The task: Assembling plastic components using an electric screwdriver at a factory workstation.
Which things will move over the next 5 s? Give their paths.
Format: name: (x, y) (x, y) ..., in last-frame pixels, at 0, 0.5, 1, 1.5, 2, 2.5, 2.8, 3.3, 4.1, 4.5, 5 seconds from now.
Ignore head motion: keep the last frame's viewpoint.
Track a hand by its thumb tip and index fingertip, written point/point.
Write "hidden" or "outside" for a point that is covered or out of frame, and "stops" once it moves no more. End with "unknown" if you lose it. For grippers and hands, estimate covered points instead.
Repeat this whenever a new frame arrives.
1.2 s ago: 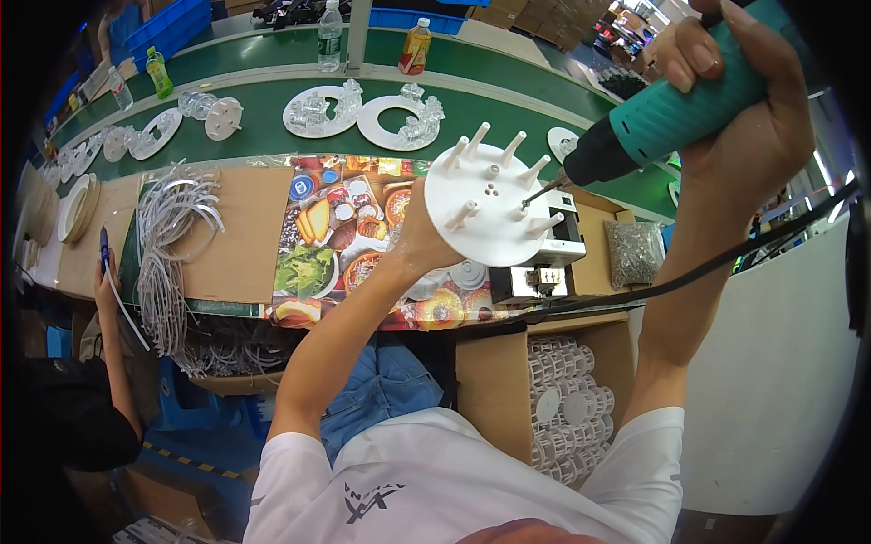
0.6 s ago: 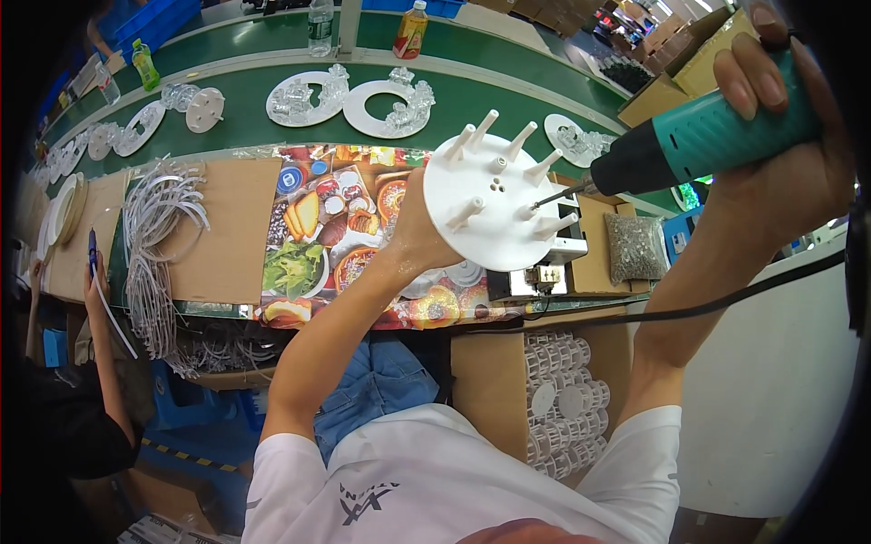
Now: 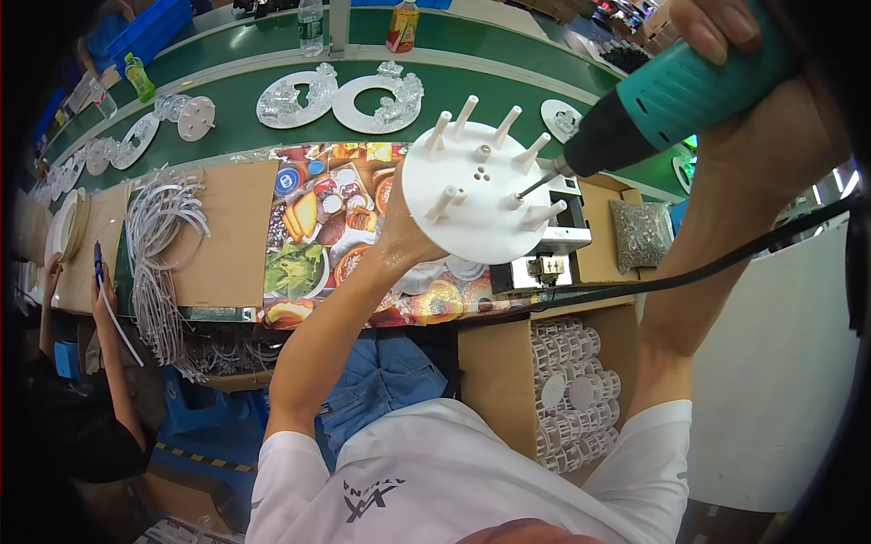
teal electric screwdriver: (674, 95) (787, 200) (657, 298) (634, 288) (693, 299) (757, 118) (715, 93) (713, 107) (793, 244) (647, 289) (584, 225)
clear plastic figure with white pegged disc base: (476, 193) (459, 188) (412, 183) (409, 196) (408, 184) (468, 196) (466, 195) (461, 201) (434, 172) (462, 15) (463, 88)
left hand: (483, 227)/(451, 148) (465, 219)/(438, 151) (467, 200)/(455, 173) (465, 202)/(460, 183) (456, 212)/(435, 158) (482, 229)/(441, 153) (471, 222)/(441, 163) (474, 231)/(459, 172) (456, 170)/(436, 105) (508, 3)/outside (488, 102)/(498, 93)

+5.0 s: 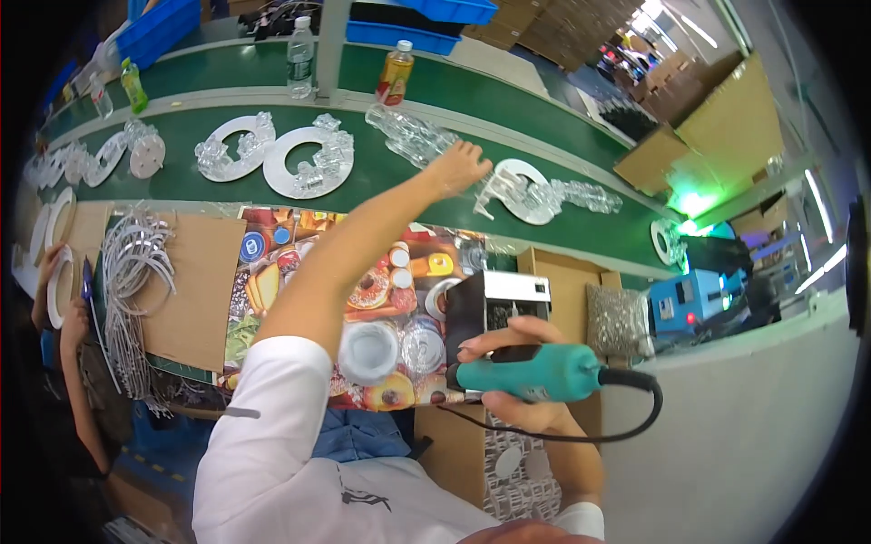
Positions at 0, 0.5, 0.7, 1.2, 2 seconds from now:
teal electric screwdriver: (531, 373) (499, 275) (505, 258) stops
clear plastic figure with white pegged disc base: (442, 154) (422, 163) (410, 157) (402, 148) (402, 148)
clear plastic figure without base: (589, 197) (589, 197) (589, 197) (589, 197) (634, 214)
left hand: (468, 171)/(479, 163) (449, 182)/(465, 162) (432, 189)/(463, 159) (275, 271)/(295, 233) (246, 382)/(250, 355)
right hand: (483, 399)/(516, 311) (479, 309)/(491, 207) (525, 258)/(505, 178) (583, 211)/(572, 178) (642, 205)/(659, 205)

